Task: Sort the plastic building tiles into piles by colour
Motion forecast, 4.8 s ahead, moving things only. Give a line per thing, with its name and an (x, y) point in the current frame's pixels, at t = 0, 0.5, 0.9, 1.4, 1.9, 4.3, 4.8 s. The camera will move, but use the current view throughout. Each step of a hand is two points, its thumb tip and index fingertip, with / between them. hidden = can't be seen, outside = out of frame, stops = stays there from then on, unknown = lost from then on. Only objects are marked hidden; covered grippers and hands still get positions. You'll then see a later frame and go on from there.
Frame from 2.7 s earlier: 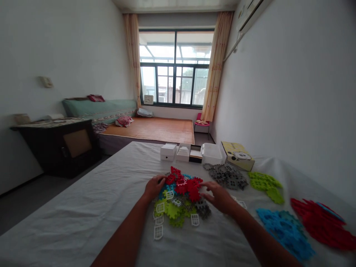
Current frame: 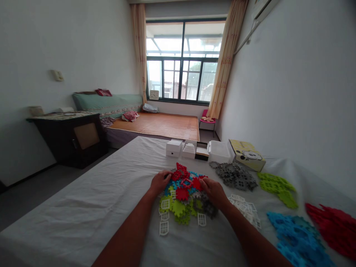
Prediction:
red plastic tile: (196, 183) (292, 195) hidden hidden hidden hidden hidden
blue plastic tile: hidden hidden hidden hidden hidden (350, 208) (312, 224)
right hand: (202, 182)/(202, 189) (301, 197)/(297, 193) unknown

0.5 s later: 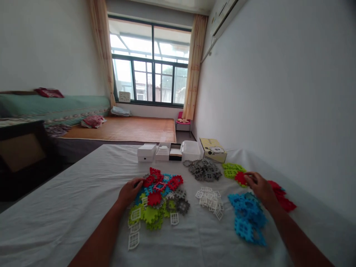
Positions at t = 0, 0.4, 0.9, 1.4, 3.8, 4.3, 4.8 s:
blue plastic tile: hidden hidden hidden hidden (275, 179) (253, 197) hidden

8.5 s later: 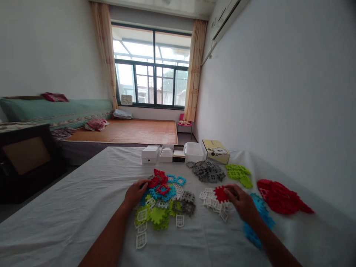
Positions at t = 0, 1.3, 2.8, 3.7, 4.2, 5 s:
right hand: (229, 191)/(227, 188) (164, 197)/(162, 189) unknown

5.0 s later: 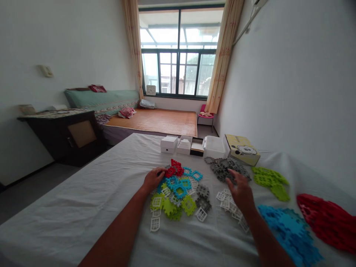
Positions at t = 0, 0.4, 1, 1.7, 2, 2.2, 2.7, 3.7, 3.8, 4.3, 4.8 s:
grey square tile: (203, 191) (202, 192) (220, 190) hidden hidden hidden hidden hidden hidden hidden hidden
grey square tile: (203, 203) (203, 203) (203, 203) (203, 203) (203, 202) (203, 203) (202, 207) (219, 176) (220, 176) (218, 175) (216, 174)
right hand: (227, 180)/(229, 171) (204, 195)/(200, 189) (224, 182)/(223, 184) (210, 198)/(205, 188) (204, 209)/(199, 198) (205, 208)/(200, 197) (206, 223)/(200, 208) (223, 173)/(221, 171) (232, 169)/(231, 164) (235, 184)/(224, 178) (223, 185)/(213, 178)

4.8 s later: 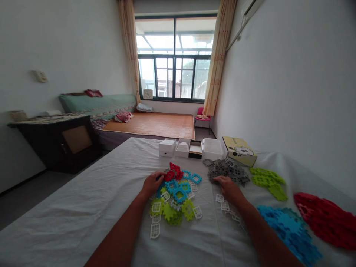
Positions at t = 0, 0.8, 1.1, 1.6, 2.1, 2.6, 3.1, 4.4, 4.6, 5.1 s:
blue open-centred tile: (180, 195) (184, 197) (186, 199) (239, 192) hidden hidden hidden hidden hidden hidden
blue open-centred tile: (185, 188) (185, 188) (185, 188) (185, 188) (185, 188) (185, 201) (213, 186) hidden hidden hidden
blue square frame tile: (196, 179) (196, 179) (196, 179) (196, 179) (196, 179) (196, 179) (196, 179) (211, 175) (233, 182) (232, 177)
right hand: (222, 187)/(212, 180) (191, 203)/(186, 190) (193, 201)/(189, 191) (244, 195)/(239, 187) (233, 200)/(228, 194) (190, 204)/(183, 197) (214, 178)/(213, 178) (213, 174)/(210, 170) (237, 181)/(234, 179) (247, 186)/(245, 182)

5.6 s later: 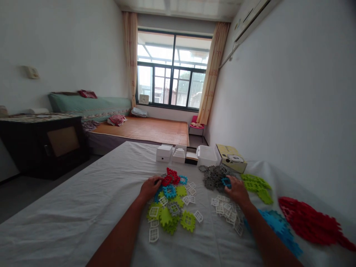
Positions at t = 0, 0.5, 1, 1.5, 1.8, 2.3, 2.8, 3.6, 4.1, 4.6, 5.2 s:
blue square frame tile: (226, 182) (256, 217) hidden hidden hidden hidden hidden hidden hidden hidden hidden
grey square tile: (174, 209) (174, 209) (174, 209) (174, 209) (178, 206) (188, 201) hidden hidden (194, 204) (194, 204) hidden
blue open-centred tile: (169, 191) (169, 191) (169, 191) (169, 191) (169, 191) (169, 191) (174, 201) (184, 195) (256, 206) (261, 218) hidden
right hand: (227, 186)/(227, 177) (260, 218)/(257, 207) (255, 226)/(251, 217) (179, 220)/(173, 204) (179, 213)/(173, 206) (188, 196)/(185, 189) (179, 207)/(175, 199) (190, 193)/(188, 191) (263, 207)/(259, 201) unknown

